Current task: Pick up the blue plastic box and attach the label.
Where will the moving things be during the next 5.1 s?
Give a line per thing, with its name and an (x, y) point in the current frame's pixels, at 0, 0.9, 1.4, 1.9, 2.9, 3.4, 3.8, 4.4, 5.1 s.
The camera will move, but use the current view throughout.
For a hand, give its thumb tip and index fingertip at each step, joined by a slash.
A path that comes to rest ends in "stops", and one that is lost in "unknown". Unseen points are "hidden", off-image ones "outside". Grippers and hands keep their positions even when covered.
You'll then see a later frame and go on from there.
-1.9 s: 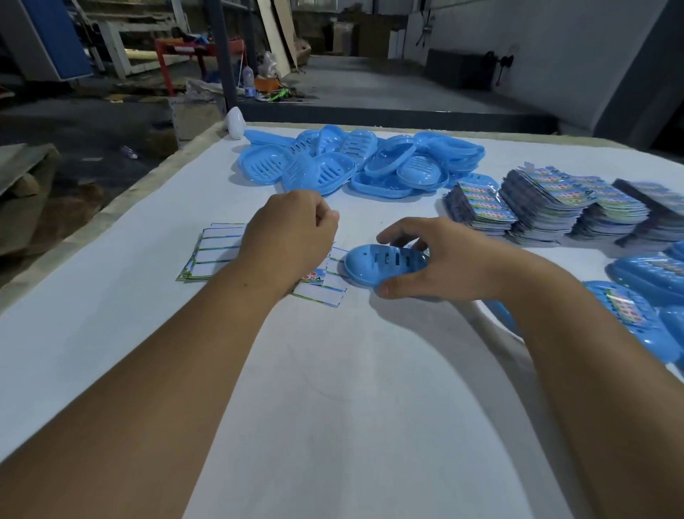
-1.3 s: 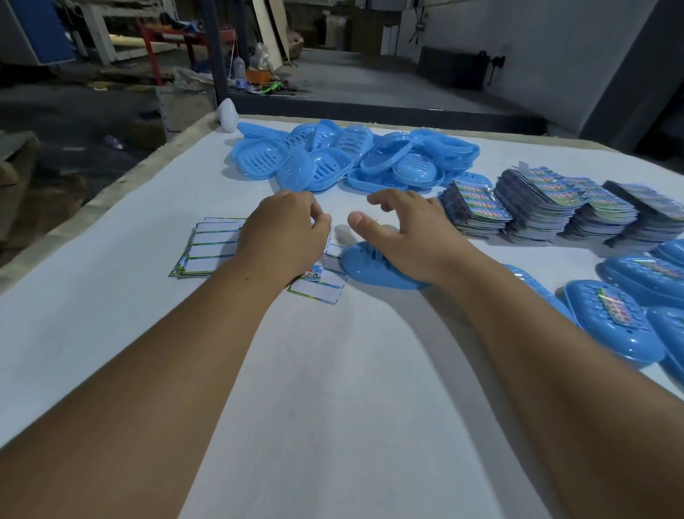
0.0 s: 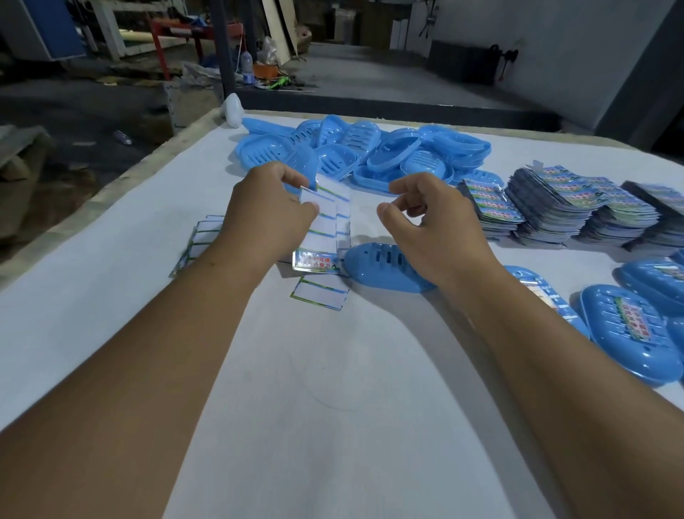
nearly empty label backing sheet: (318, 230) (373, 166) (367, 177) (367, 185) (356, 189) (318, 235) (327, 247) stops
small colorful sticker label: (315, 261) (373, 199) (370, 207) (372, 217) (378, 210) (389, 208) (375, 208) (374, 213) (373, 214)
left hand: (317, 201)/(309, 183) (348, 188)/(333, 167) (361, 198)/(346, 176) (367, 204)/(352, 191) (334, 207)/(324, 194) (291, 230)/(284, 223) (357, 201)/(345, 214) (375, 199)/(366, 216) (356, 194)/(335, 212)
right hand: (385, 203)/(390, 189) (390, 196)/(401, 169) (378, 201)/(397, 190) (382, 206)/(384, 227) (393, 196)/(391, 220) (400, 195)/(398, 214) (390, 193)/(389, 217) (374, 194)/(377, 217) (388, 203)/(396, 231)

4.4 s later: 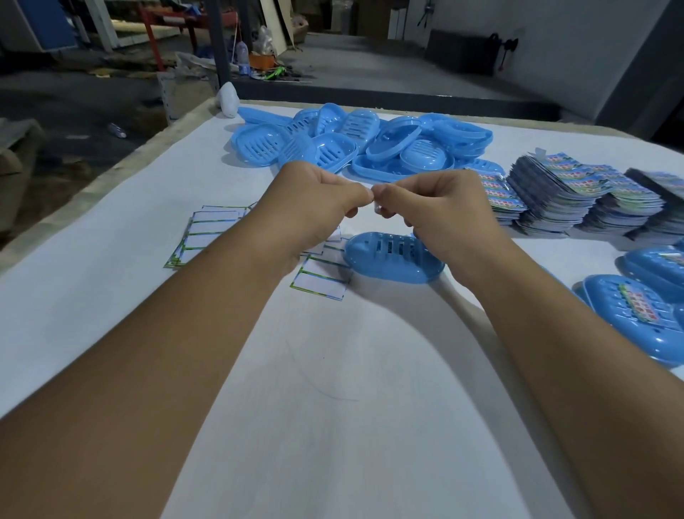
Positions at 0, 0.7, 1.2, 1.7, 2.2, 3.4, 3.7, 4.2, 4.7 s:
blue slotted plastic soap box: (393, 258) (393, 258) (393, 258) (393, 258) (393, 258) (599, 231) (674, 259) (658, 257) (658, 257)
small colorful sticker label: (375, 199) (374, 201) (393, 240) (395, 245) (398, 248) (610, 229) (621, 234) (641, 243) (662, 252)
left hand: (375, 186)/(366, 205) (355, 181)/(335, 201) (382, 227)/(359, 240) (380, 231)/(365, 245) (394, 237)/(368, 244) (369, 207)/(353, 219) (371, 208)/(356, 221) (368, 209)/(353, 219) (346, 205)/(333, 215)
right hand: (374, 182)/(377, 205) (389, 191)/(397, 220) (396, 228)/(431, 246) (396, 235)/(424, 249) (393, 242)/(429, 253) (543, 228)/(577, 207) (604, 253)/(643, 247) (526, 211)/(547, 203) (394, 212)/(393, 221)

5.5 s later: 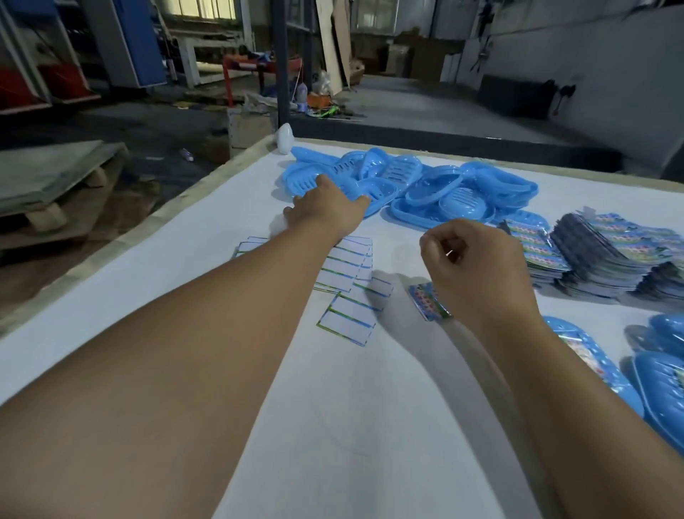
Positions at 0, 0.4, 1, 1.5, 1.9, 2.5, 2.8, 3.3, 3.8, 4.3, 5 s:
blue slotted plastic soap box: (344, 187) (363, 175) (400, 268) (389, 274) (388, 274) (405, 299) (409, 305) stops
sheet of colorful labels: (430, 301) (430, 301) (430, 301) (442, 295) (450, 292) (475, 270) (442, 259) (406, 261) (406, 264) (418, 273) (424, 276)
small colorful sticker label: hidden hidden hidden hidden hidden hidden (451, 224) (410, 228) (408, 233) (416, 241) (413, 243)
small colorful sticker label: hidden hidden hidden hidden hidden hidden (445, 245) (406, 250) (405, 254) (417, 262) (416, 266)
left hand: (363, 194)/(320, 183) (376, 192)/(343, 173) (392, 296)/(397, 230) (382, 301)/(391, 238) (378, 298)/(389, 238) (388, 321)/(417, 262) (396, 303)/(415, 260) (397, 231)/(401, 242) (382, 228)/(392, 248) (391, 234)/(392, 254) (398, 240)/(406, 255)
right hand: (430, 239)/(425, 249) (443, 232)/(436, 241) (429, 287)/(458, 256) (411, 300)/(457, 253) (427, 302)/(464, 253) (474, 234)/(482, 255) (464, 223)/(455, 235) (413, 227)/(430, 217) (422, 230)/(438, 234) (432, 234)/(441, 233) (417, 237)/(413, 259)

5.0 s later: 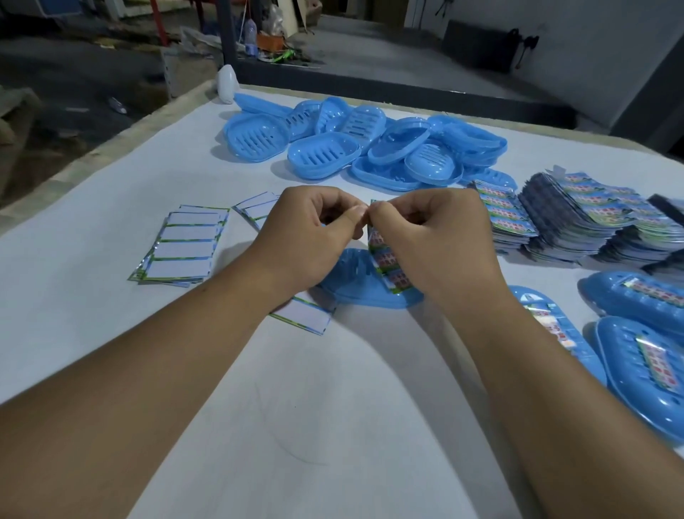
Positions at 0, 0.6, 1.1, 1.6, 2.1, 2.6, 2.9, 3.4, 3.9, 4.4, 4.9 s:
sheet of colorful labels: (387, 248) (369, 252) (346, 244) (289, 247) (291, 271) stops
small colorful sticker label: (374, 211) (384, 213) (395, 207) (395, 204) (379, 217) (377, 218) (375, 218) (376, 207) (374, 209) (373, 257) (371, 267)
small colorful sticker label: (378, 238) (372, 236) (348, 227) (298, 235) hidden hidden hidden hidden hidden hidden hidden
left hand: (357, 207)/(367, 225) (339, 202)/(337, 228) (317, 194)/(310, 222) (276, 184)/(268, 211) (352, 195)/(346, 207) (370, 211)/(379, 217) (370, 201)/(372, 211) (361, 195)/(357, 204) (357, 195)/(355, 205) (368, 243)/(353, 249) (365, 252)/(358, 254)
right hand: (379, 204)/(375, 229) (408, 206)/(411, 235) (429, 195)/(417, 218) (420, 198)/(421, 225) (394, 209)/(399, 237) (385, 210)/(389, 235) (384, 201)/(375, 224) (402, 201)/(405, 229) (392, 203)/(397, 222) (388, 241)/(408, 263) (386, 253)/(405, 273)

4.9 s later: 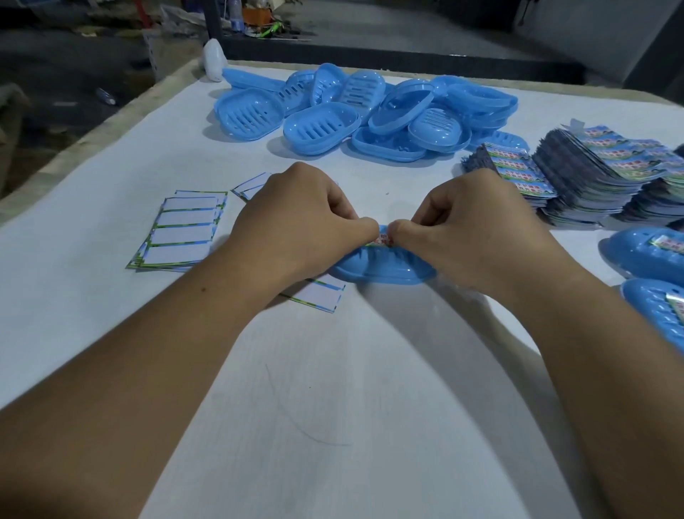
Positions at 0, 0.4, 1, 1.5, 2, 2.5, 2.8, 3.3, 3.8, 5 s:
blue slotted plastic soap box: (383, 259) (383, 259) (383, 259) (375, 252) (488, 214) outside outside outside hidden hidden
blue slotted plastic soap box: (322, 127) (322, 127) (322, 127) (322, 127) (322, 127) (322, 127) (322, 127) (322, 127) (322, 127) (337, 120)
small colorful sticker label: (383, 239) (384, 239) (381, 241) (384, 242) (519, 214) outside outside outside hidden hidden
left hand: (374, 225)/(365, 228) (376, 226)/(355, 238) (375, 200)/(337, 212) (345, 162)/(319, 187) (341, 168)/(315, 189) (304, 170)/(284, 169) (334, 173)/(311, 179) (333, 163)/(315, 189) (286, 162)/(279, 170) (271, 82)/(301, 96)
right hand: (395, 225)/(417, 244) (391, 229)/(419, 245) (391, 216)/(433, 241) (356, 280)/(353, 217) (447, 223)/(481, 177) outside outside (427, 182)/(426, 181) (367, 211)/(365, 208) (362, 188)/(388, 119)

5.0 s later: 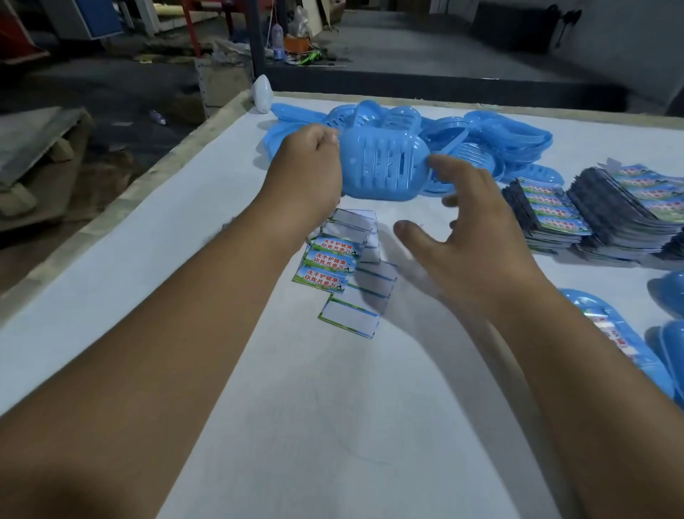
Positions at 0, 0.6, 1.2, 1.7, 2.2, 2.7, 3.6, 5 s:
blue slotted plastic soap box: (383, 164) (411, 237) (418, 268) (422, 277) stops
sheet of colorful labels: (331, 255) (331, 255) (338, 261) (338, 256) (393, 203) (408, 232) (410, 242) (322, 266)
small colorful sticker label: (336, 246) (336, 246) (339, 250) (343, 248) (393, 186) (406, 213) (407, 225) (398, 239)
left hand: (324, 129)/(349, 140) (326, 185)/(342, 196) (361, 260)/(309, 244) (329, 234)/(318, 225) (371, 195)/(367, 192) (367, 196)/(375, 214) (388, 202)/(399, 218) (308, 217)/(287, 221)
right hand: (402, 223)/(428, 161) (398, 256)/(412, 202) (403, 283)/(409, 227) (403, 260)/(413, 216) (416, 203)/(417, 191) (425, 206)/(420, 226) (403, 212)/(407, 234) (406, 231)/(417, 250)

